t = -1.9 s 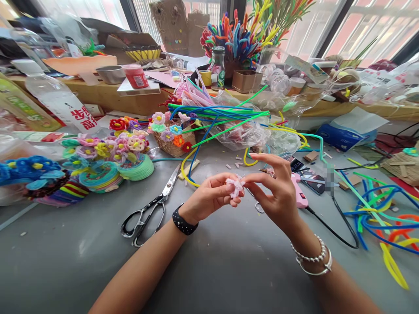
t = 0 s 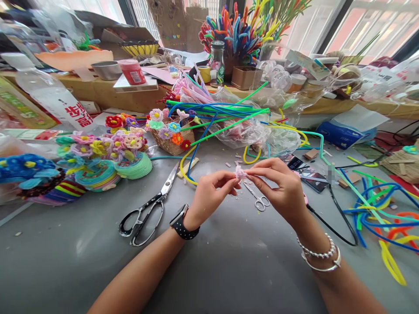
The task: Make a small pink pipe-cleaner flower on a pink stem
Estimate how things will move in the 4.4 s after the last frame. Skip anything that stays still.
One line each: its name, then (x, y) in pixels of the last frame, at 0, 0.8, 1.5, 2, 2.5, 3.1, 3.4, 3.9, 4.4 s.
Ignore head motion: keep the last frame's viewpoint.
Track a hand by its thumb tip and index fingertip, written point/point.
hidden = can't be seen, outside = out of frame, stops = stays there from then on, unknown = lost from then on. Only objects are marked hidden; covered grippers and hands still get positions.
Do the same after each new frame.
left hand: (241, 181)/(241, 181) (243, 185)/(243, 190) (240, 184)/(240, 188) (240, 185)/(239, 190) (239, 179)/(240, 179) (242, 182)/(242, 187) (241, 181)/(238, 187) (240, 180)/(244, 183) (240, 181)/(243, 185)

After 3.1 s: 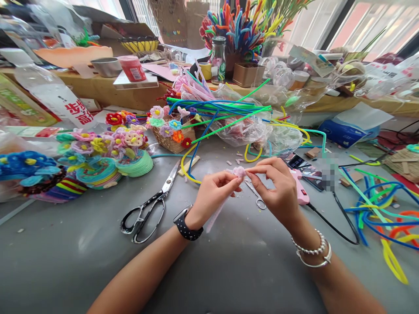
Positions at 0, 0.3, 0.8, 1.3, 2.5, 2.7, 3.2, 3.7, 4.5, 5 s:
pink pipe-cleaner flower with stem: (236, 176) (236, 176) (237, 176) (237, 177) (239, 176) (238, 175) (237, 175) (243, 175) (247, 175) (241, 177)
right hand: (250, 173)/(247, 172) (250, 175)/(245, 171) (250, 173)/(247, 171) (252, 174)/(247, 171) (250, 176)/(248, 176) (247, 177)/(246, 173) (249, 178)/(247, 176) (249, 177)/(244, 174) (250, 177)/(249, 178) (246, 181)/(245, 183)

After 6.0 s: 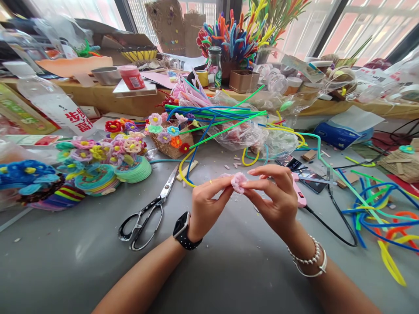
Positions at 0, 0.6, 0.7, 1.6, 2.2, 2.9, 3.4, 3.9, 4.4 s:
pink pipe-cleaner flower with stem: (238, 182) (238, 183) (240, 183) (219, 170) (213, 167) (215, 169) (212, 159) stops
small silver scissors: (257, 208) (257, 208) (257, 208) (257, 208) (259, 202) (238, 191) (246, 185) (235, 214) (234, 216)
left hand: (235, 187)/(241, 183) (234, 188)/(244, 184) (233, 188)/(243, 180) (225, 171)/(227, 166) (215, 164)/(218, 161) (218, 166)/(220, 164) (220, 167)/(224, 165) (214, 164)/(220, 160) (217, 166)/(222, 163)
right hand: (244, 185)/(244, 187) (244, 186)/(243, 186) (240, 189)/(244, 178) (244, 177)/(245, 183) (272, 209)/(271, 214) (228, 202)/(240, 212) (241, 190)/(243, 205) (248, 229)/(232, 236) (238, 234)/(234, 235)

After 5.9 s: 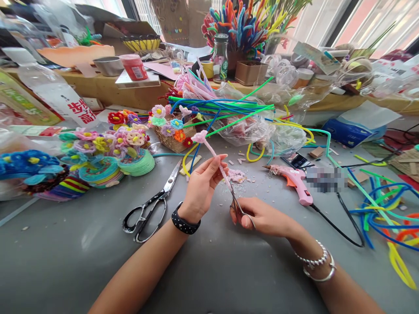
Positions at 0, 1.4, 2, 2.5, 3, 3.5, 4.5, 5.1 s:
left hand: (220, 159)/(224, 157) (222, 160)/(226, 157) (218, 159)/(220, 155) (225, 163)/(228, 159) (219, 159)/(223, 155) (226, 164)/(232, 159) (218, 158)/(221, 159) (222, 161)/(224, 160)
right hand: (242, 220)/(237, 225) (238, 217)/(237, 223) (229, 206)/(244, 218) (236, 212)/(243, 219) (230, 203)/(245, 217) (249, 214)/(240, 223) (232, 209)/(254, 213) (247, 217)/(239, 227)

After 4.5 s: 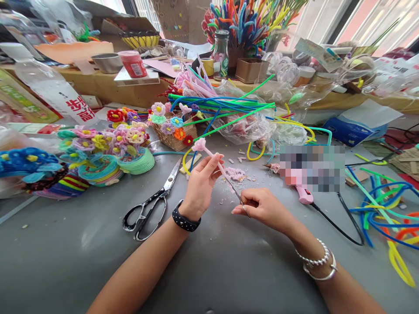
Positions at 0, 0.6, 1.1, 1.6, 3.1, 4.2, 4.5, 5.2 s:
pink pipe-cleaner flower with stem: (213, 157) (217, 159) (221, 154) (244, 148) (237, 150) (239, 152) (240, 152) (235, 156)
small silver scissors: (239, 198) (238, 200) (238, 195) (245, 189) (243, 186) (244, 187) (244, 189) (242, 185)
left hand: (218, 156)/(221, 157) (222, 159)/(225, 158) (222, 158)/(227, 155) (244, 175)/(241, 185) (245, 178)/(240, 192) (246, 179)/(238, 193) (245, 178)/(238, 193) (242, 176)/(236, 191)
right hand: (232, 208)/(254, 212) (248, 216)/(240, 225) (234, 207)/(244, 211) (239, 196)/(247, 204) (243, 198)/(249, 206) (247, 197)/(248, 208) (247, 195)/(245, 210) (239, 190)/(247, 205)

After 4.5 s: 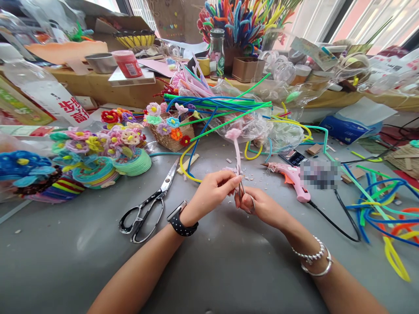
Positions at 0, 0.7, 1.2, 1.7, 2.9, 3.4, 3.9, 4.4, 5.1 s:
pink pipe-cleaner flower with stem: (237, 152) (232, 156) (226, 153) (232, 155) (236, 157) (232, 155) (234, 156) (230, 157) (237, 158)
right hand: (244, 195)/(243, 210) (236, 190)/(244, 205) (236, 190)/(244, 205) (242, 195)/(243, 209) (247, 193)/(247, 209) (242, 193)/(249, 205) (242, 195)/(246, 208) (238, 194)/(246, 206) (245, 193)/(245, 208)

